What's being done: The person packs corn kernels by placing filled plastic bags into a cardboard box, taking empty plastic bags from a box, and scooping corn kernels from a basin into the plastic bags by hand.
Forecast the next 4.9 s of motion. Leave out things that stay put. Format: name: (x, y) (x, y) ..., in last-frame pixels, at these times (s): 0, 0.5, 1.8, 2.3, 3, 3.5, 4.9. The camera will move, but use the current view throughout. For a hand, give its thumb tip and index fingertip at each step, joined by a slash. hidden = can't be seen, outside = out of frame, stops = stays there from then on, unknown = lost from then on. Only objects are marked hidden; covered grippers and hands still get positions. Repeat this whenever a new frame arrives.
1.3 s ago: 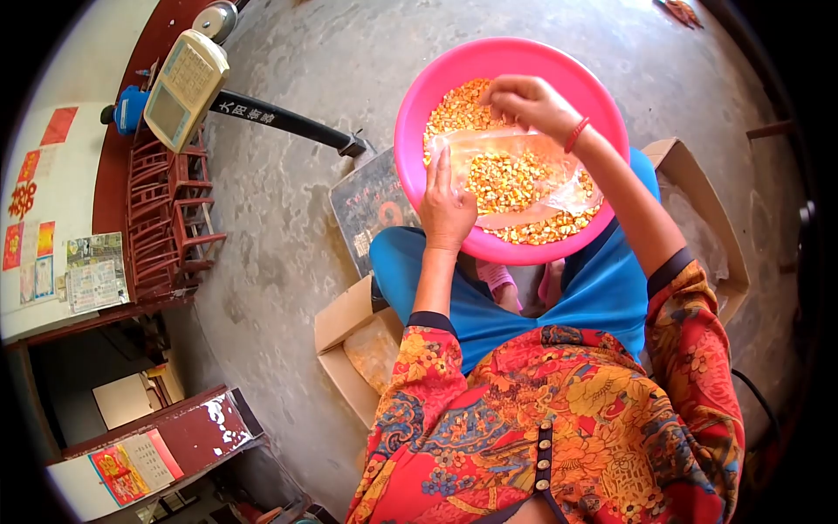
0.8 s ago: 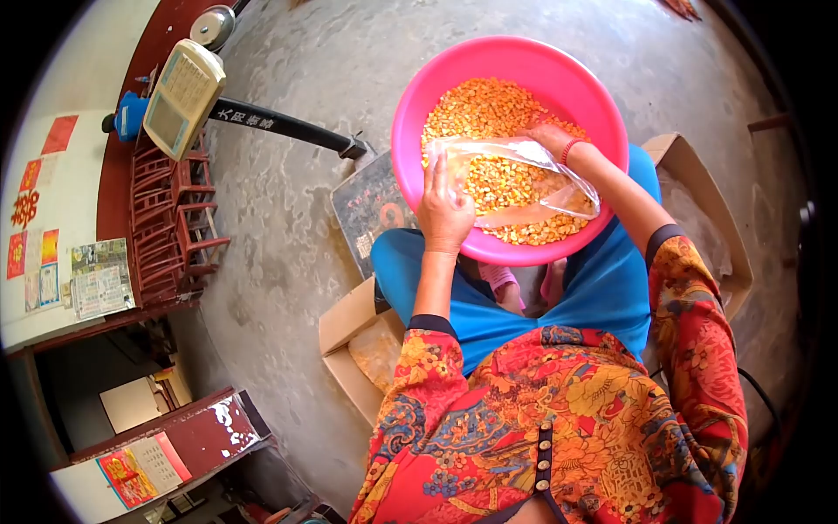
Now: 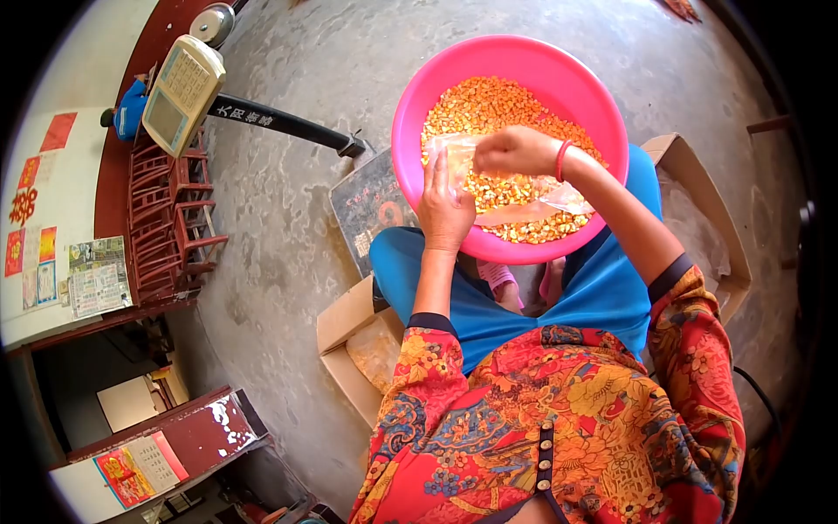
clear plastic bag of corn kernels: (505, 186) (511, 177) (506, 177) (507, 180) (500, 186) (492, 170) (513, 128)
left hand: (457, 190)/(441, 147) (460, 186)/(440, 147) (457, 192)/(443, 147) (457, 191)/(442, 148) (458, 190)/(441, 147) (415, 165)/(418, 143) (467, 165)/(442, 134)
right hand: (481, 161)/(481, 169) (530, 118)/(521, 104) (502, 110)/(499, 109) (538, 152)/(538, 148) (499, 171)/(490, 161) (559, 119)/(561, 135) (525, 205)/(519, 204)

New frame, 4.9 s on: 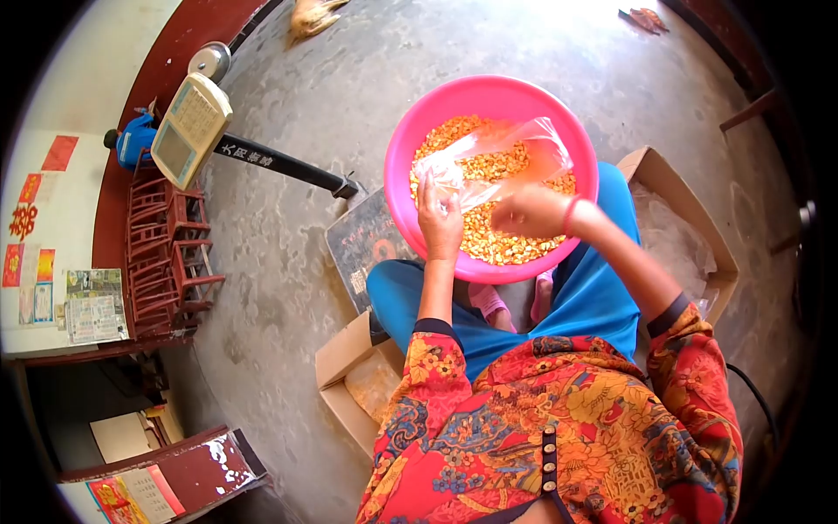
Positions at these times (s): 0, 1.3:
right hand: (505, 226)/(500, 226) (490, 125)/(483, 107)

